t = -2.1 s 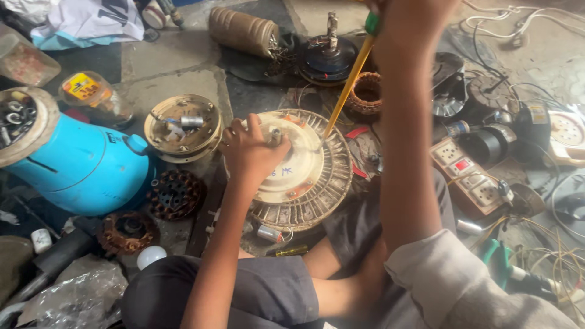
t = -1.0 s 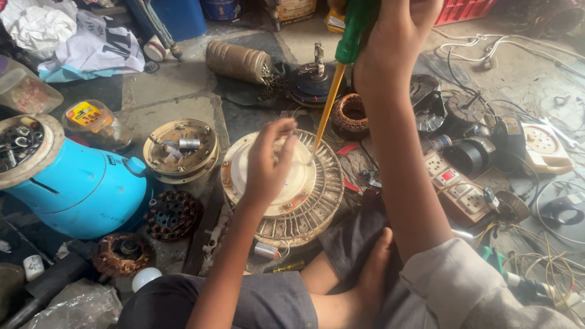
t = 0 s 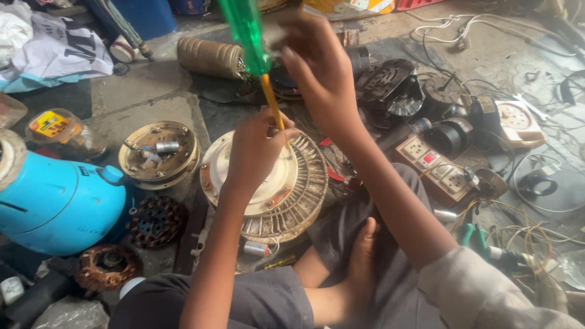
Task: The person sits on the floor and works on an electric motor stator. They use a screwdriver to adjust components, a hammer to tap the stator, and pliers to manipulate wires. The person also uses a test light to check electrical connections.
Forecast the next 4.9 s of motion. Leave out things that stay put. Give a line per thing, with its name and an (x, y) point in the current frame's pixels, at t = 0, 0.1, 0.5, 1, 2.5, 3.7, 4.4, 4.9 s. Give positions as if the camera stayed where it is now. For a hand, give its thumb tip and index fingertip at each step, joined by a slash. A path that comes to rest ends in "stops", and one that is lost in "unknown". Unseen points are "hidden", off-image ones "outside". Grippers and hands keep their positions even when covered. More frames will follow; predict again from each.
long yellow screwdriver with green handle: (266, 82) (236, 90) (71, 195) (47, 224) (168, 211) (177, 207) stops
left hand: (297, 132)/(290, 124) (289, 125)/(275, 126) (153, 97)/(154, 127) (80, 108)/(82, 146) (195, 146)/(192, 139) (198, 145)/(196, 162) (198, 145)/(195, 165) (194, 147)/(194, 156)
right hand: (295, 62)/(297, 41) (306, 95)/(305, 83) (294, 159)/(301, 148) (295, 154)/(294, 149) (295, 155)/(298, 147) (297, 157)/(300, 145) (299, 155)/(295, 148) (299, 161)/(299, 152)

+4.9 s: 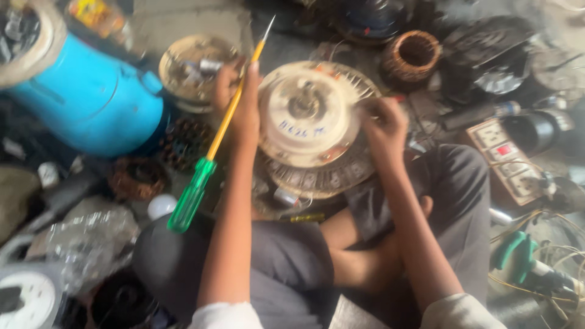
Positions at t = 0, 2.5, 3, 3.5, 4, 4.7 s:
long yellow screwdriver with green handle: (220, 133) hidden hidden (274, 105) (337, 67) (392, 45)
left hand: (251, 68)/(248, 79) (268, 155)/(269, 138) (271, 159)/(270, 142) (280, 126)/(265, 93) (322, 104)/(312, 71) (321, 112)/(265, 85)

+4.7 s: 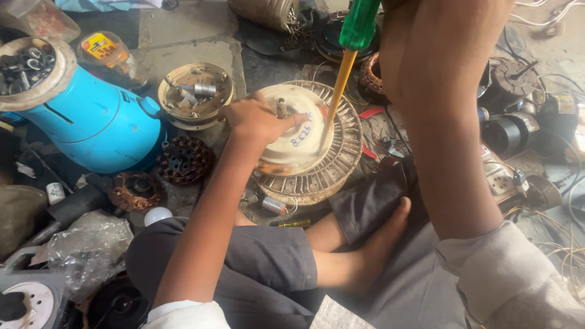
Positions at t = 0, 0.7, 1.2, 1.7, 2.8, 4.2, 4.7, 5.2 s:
long yellow screwdriver with green handle: (347, 62) (361, 43) (369, 32) (380, 3) (416, 10) (391, 6) outside outside
left hand: (305, 123)/(255, 102) (302, 120)/(259, 89) (303, 117)/(268, 97) (301, 115)/(270, 93) (301, 114)/(267, 93) (373, 69)/(356, 64) (376, 62)/(366, 54) (373, 59)/(361, 52)

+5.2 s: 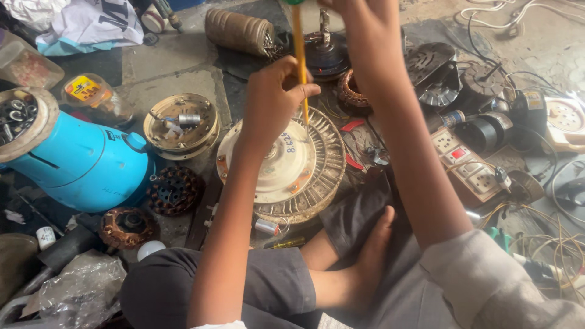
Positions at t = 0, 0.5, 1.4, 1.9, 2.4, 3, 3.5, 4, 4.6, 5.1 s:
long yellow screwdriver with green handle: (297, 23) (136, 206) (136, 231) (137, 228) (139, 229) (140, 224) (140, 223) (128, 234) (172, 179) (189, 187)
left hand: (323, 85)/(312, 79) (174, 117)/(179, 148) (137, 155)/(145, 177) (140, 154)/(146, 177) (143, 155)/(148, 179) (146, 153)/(149, 177) (146, 152)/(150, 178) (139, 157)/(142, 177) (188, 167)/(178, 172) (195, 181)/(188, 179)
right hand: outside (313, 144)/(318, 134) (310, 140)/(315, 128) (309, 140)/(311, 134) (314, 137)/(309, 132) (309, 139)/(308, 132) (312, 138)/(311, 128) (319, 140)/(312, 138) (253, 239)/(248, 217) (270, 250)/(264, 234)

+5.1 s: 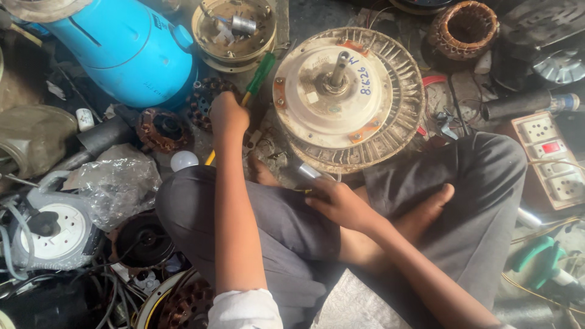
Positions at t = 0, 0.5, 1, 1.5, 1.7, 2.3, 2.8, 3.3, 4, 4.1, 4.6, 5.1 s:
long yellow screwdriver with green handle: (239, 110) (266, 138) stops
cream ceiling fan motor with shaft: (332, 92) (334, 100) (345, 103) (346, 90) (329, 64) (353, 85) (342, 103) (350, 102) (343, 100) (347, 96) (344, 105) (350, 103)
dark metal pipe: (516, 105) (516, 105) (516, 105) (516, 105) (516, 105) (521, 102) (423, 50) (397, 36) (385, 53) outside outside outside
left hand: (242, 104)/(235, 100) (318, 124)/(281, 65) (373, 75)/(329, 53) (330, 55)/(298, 48) (312, 54)/(322, 31) (366, 58)/(333, 35) (362, 80)/(334, 53) (372, 74)/(328, 35) (358, 71)/(321, 44) (364, 73)/(323, 49) (357, 79)/(312, 47) (363, 83)/(316, 42)
right hand: (309, 200)/(305, 182) (386, 192)/(377, 184) (367, 204)/(366, 195) (368, 201)/(370, 198) (392, 192)/(395, 179) (492, 115)/(496, 103) (425, 82)/(442, 4) (398, 82)/(425, 5) (394, 88)/(407, 29) (389, 62)/(409, 29) (380, 45)/(380, 18) (383, 34)/outside

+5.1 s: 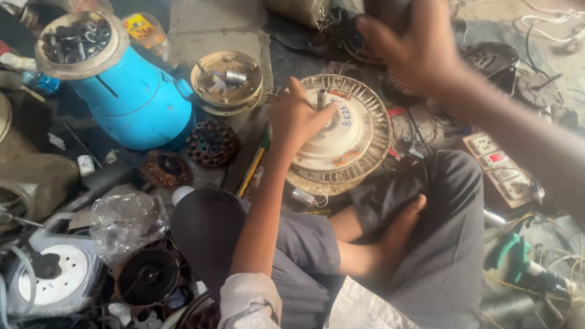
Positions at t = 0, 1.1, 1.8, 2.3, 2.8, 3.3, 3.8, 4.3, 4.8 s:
cream ceiling fan motor with shaft: (324, 126) (321, 121) (326, 116) (326, 120) (317, 99) (317, 92) (320, 105) (318, 113) (324, 104)
dark metal pipe: (393, 16) (497, 139) (450, 179) (422, 183) (372, 101) (378, 74) outside (374, 13) (335, 49)
left hand: (333, 107)/(290, 80) (332, 114)/(278, 91) (332, 111)/(289, 79) (342, 102)/(306, 73) (324, 79)/(294, 70) (328, 75)/(295, 58) (328, 86)/(294, 61) (329, 90)/(297, 74) (328, 83)/(296, 66)
right hand: (344, 66)/(346, 41) (478, 152)/(482, 144) (431, 192)/(435, 189) (403, 199)/(416, 184) (365, 141)/(382, 102) (342, 91)/(354, 56) (354, 74)/(376, 56) (366, 35)/(386, 34) (354, 57)/(374, 44)

